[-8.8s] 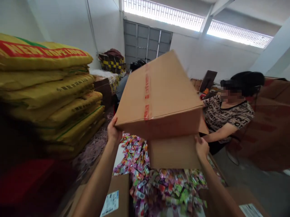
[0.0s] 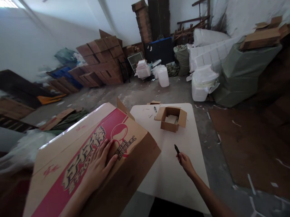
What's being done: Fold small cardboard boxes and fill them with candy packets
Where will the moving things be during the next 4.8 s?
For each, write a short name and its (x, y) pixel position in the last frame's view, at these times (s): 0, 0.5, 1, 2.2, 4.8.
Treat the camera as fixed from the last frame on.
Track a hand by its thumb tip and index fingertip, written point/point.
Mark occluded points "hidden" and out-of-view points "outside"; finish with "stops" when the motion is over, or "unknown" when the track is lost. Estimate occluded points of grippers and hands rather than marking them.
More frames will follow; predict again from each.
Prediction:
large cardboard box with red stripe: (95, 162) (99, 160) (98, 162) (97, 169) (105, 163)
black utility knife: (179, 154) (167, 146) (162, 148) (160, 152) outside
left hand: (114, 155)/(111, 142) (115, 153)/(114, 140) (115, 154)/(114, 139) (116, 154)/(113, 141) outside
right hand: (178, 153)/(177, 158) (166, 146)/(164, 146) (163, 149)/(161, 148) (158, 150)/(156, 146) outside

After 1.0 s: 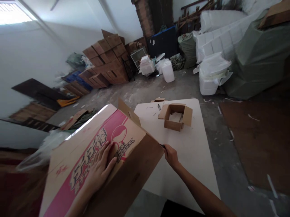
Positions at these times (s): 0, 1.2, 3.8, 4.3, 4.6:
large cardboard box with red stripe: (103, 163) (102, 169) (108, 164) (113, 163) (111, 160)
black utility knife: (164, 149) (161, 154) outside outside outside
left hand: (113, 158)/(112, 144) (113, 159)/(111, 145) outside outside outside
right hand: (166, 150)/(163, 149) (159, 152)/(157, 147) outside outside outside

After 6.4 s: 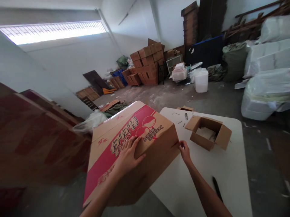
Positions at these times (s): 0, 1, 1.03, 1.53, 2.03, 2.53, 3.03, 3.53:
large cardboard box with red stripe: (131, 152) (133, 135) (133, 135) (128, 139) (135, 137) (129, 143) (131, 149) (145, 154)
left hand: (143, 153)/(140, 138) (146, 143)/(136, 132) (145, 142)/(135, 131) (134, 138)/(125, 130) (151, 148)/(137, 136) (139, 128)/(126, 125) (143, 121)/(130, 121) (148, 108)/(141, 102)
right hand: (179, 146)/(178, 144) (167, 157)/(165, 158) (167, 157)/(165, 159) (159, 167)/(160, 174) (156, 163)/(155, 164) (153, 162)/(154, 163) (158, 165)/(160, 169) (193, 172)/(187, 173)

